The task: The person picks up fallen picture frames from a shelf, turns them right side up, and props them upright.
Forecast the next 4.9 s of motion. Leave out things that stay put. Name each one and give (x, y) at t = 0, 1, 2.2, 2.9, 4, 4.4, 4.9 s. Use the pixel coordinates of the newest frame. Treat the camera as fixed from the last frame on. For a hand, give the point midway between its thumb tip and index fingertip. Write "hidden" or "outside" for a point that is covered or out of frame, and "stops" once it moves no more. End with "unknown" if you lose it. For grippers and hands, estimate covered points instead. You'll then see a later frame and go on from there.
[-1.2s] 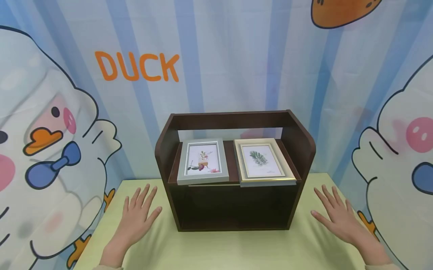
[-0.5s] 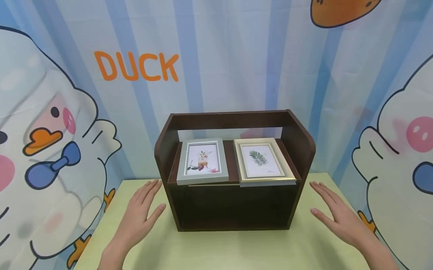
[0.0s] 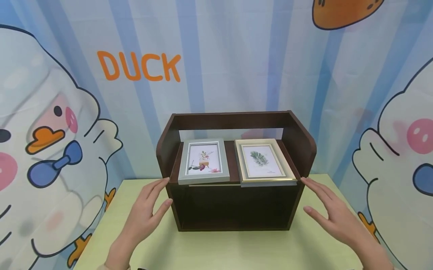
gray picture frame with flower print: (204, 160) (204, 160) (204, 160) (205, 159) (206, 155) (206, 150) (205, 145)
left hand: (174, 186) (190, 165) (189, 155) (186, 155) (187, 153) (186, 151) (185, 148)
right hand: (295, 190) (259, 161) (222, 155) (222, 157) (225, 153) (226, 151) (225, 148)

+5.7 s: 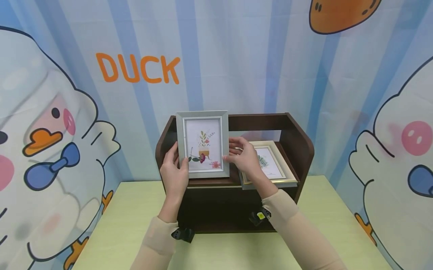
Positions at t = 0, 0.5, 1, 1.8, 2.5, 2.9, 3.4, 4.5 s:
left hand: (185, 149) (185, 150) (185, 151) (186, 152) (188, 153) (189, 154) (192, 155) (198, 155)
right hand: (224, 147) (224, 146) (224, 147) (224, 145) (228, 139) (229, 134) unknown

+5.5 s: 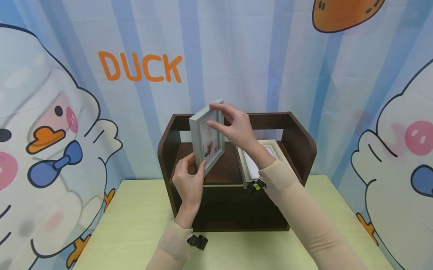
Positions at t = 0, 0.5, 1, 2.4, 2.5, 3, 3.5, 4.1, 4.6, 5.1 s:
gray picture frame with flower print: (208, 139) (211, 139) (215, 140) (219, 141) (219, 141) (218, 141) (216, 141) (213, 142) (210, 143) (208, 143)
left hand: (202, 156) (207, 158) (211, 159) (216, 160) (216, 161) (215, 164) (204, 163) (193, 162) (191, 163) (189, 163)
right hand: (211, 116) (211, 118) (213, 121) (219, 122) (219, 122) unknown

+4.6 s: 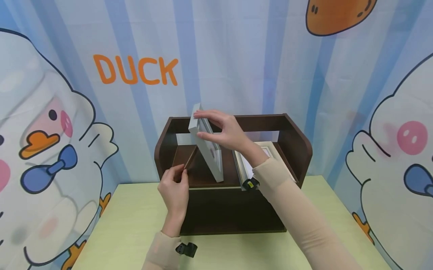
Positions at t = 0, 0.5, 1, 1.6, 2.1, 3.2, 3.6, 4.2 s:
left hand: (188, 165) (186, 165) (188, 162) (201, 150) (205, 150) (189, 152) (187, 154) (185, 154)
right hand: (199, 126) (196, 127) (199, 123) (210, 127) (209, 133) (219, 138) (222, 139) (224, 145)

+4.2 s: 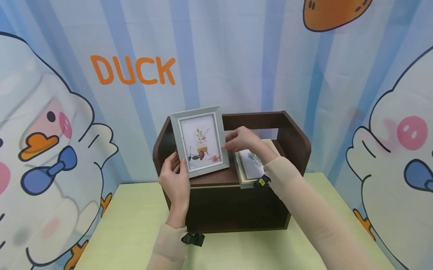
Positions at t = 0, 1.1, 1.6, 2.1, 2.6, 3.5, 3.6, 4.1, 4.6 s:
left hand: (183, 154) (179, 154) (178, 152) (190, 151) (227, 159) (240, 165) (240, 165) (237, 165) (233, 163)
right hand: (223, 143) (218, 151) (215, 150) (230, 148) (256, 150) (270, 159) stops

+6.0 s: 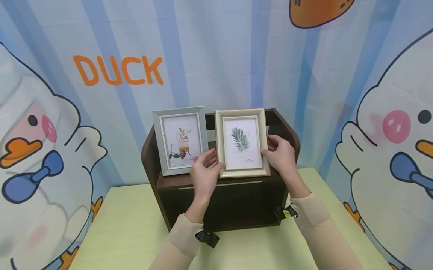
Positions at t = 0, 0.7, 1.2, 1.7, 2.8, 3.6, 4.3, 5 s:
gold picture frame with leaf print: (242, 143) (240, 139) (241, 138) (242, 138) (243, 136) (245, 135) stops
left hand: (219, 154) (218, 149) (218, 148) (219, 147) (224, 150) (229, 152) (233, 151) (234, 151)
right hand: (260, 141) (259, 139) (259, 137) (259, 136) (262, 128) (263, 119) (258, 114) (245, 115)

